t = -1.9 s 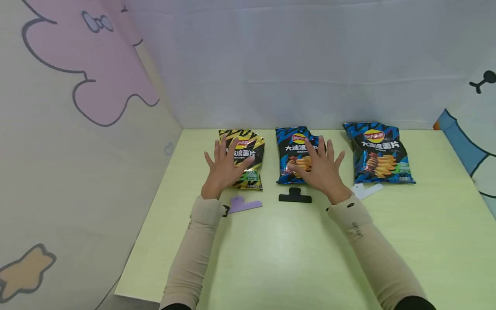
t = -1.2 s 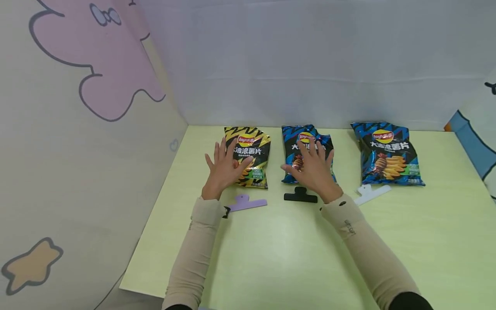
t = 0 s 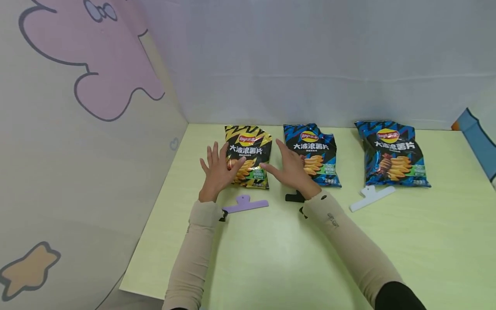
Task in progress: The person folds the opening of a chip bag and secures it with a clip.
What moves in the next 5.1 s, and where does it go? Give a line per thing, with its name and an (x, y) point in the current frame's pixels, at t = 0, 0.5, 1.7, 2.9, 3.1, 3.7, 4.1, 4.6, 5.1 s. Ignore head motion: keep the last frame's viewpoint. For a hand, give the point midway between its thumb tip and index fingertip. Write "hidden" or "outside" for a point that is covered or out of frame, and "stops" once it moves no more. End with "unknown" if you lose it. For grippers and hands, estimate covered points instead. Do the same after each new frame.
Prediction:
right hand: (269, 152) (264, 152) (263, 153) (261, 159) (260, 160) (261, 161) (262, 161) (264, 159) (266, 158)

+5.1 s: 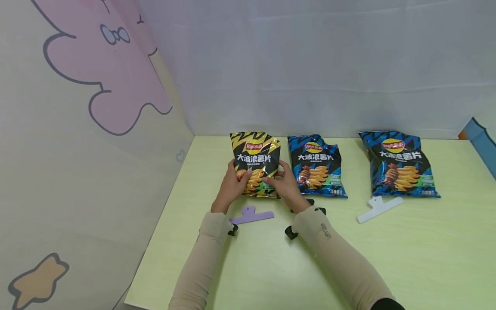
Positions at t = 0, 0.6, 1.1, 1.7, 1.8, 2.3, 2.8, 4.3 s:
yellow and black chip bag: (256, 164) (258, 160) (261, 157) (263, 158) (264, 158) (264, 157) (269, 157) (284, 164)
left hand: (242, 164) (244, 161) (245, 160) (249, 160) (249, 160) (251, 160) (255, 162) (271, 171)
right hand: (270, 168) (274, 166) (275, 166) (279, 166) (279, 165) (282, 166) (287, 166) (306, 173)

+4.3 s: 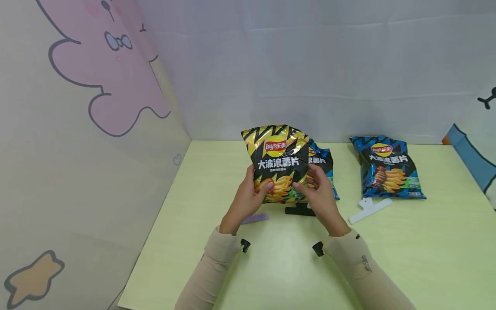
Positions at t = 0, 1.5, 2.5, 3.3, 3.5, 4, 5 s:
yellow and black chip bag: (278, 165) (293, 179) (302, 194) (305, 204) (304, 206) (305, 208) (305, 211)
left hand: (266, 171) (280, 187) (287, 201) (290, 209) (290, 209) stops
right hand: (299, 174) (313, 190) (320, 207) (323, 216) (323, 218) (324, 216) (328, 195)

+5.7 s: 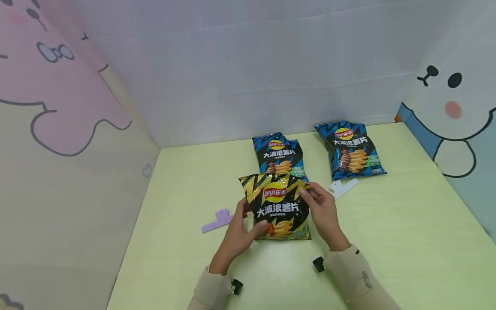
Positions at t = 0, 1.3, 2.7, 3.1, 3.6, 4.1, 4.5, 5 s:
left hand: (258, 207) (293, 181) (286, 182) (282, 181) (276, 179) (276, 181) stops

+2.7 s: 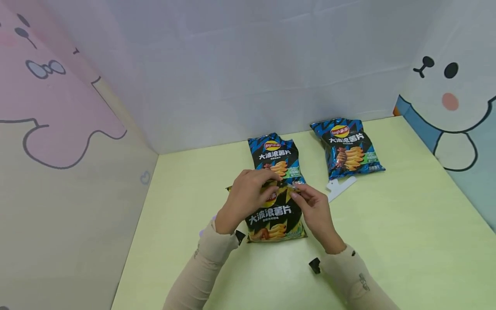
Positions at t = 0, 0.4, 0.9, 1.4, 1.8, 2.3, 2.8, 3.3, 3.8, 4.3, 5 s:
left hand: (278, 184) (274, 183) (268, 181) (268, 183) (264, 184) (264, 184) (264, 185) (264, 185) (262, 186) (246, 175) (221, 190)

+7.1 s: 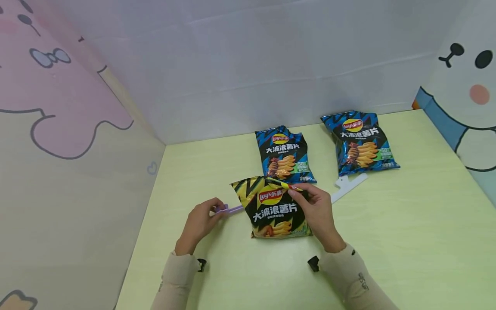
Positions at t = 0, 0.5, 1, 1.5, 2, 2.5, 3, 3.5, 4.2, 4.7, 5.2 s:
yellow and black chip bag: (274, 208) (274, 208) (274, 209) (275, 209) (274, 210) (270, 212) (269, 211) stops
purple bag clip: (222, 212) (223, 199) (221, 181) (238, 168) (267, 168) (263, 176) (279, 186) (277, 186) (291, 186) (298, 187) (292, 181)
left hand: (224, 213) (219, 200) (214, 182) (220, 169) (230, 165) (243, 163) (269, 175) (269, 180) (271, 185) (277, 190) (278, 187)
right hand: (289, 189) (289, 189) (289, 190) (289, 190) (289, 190) (284, 191) (281, 190) (285, 193) (278, 203) (280, 204) (280, 196)

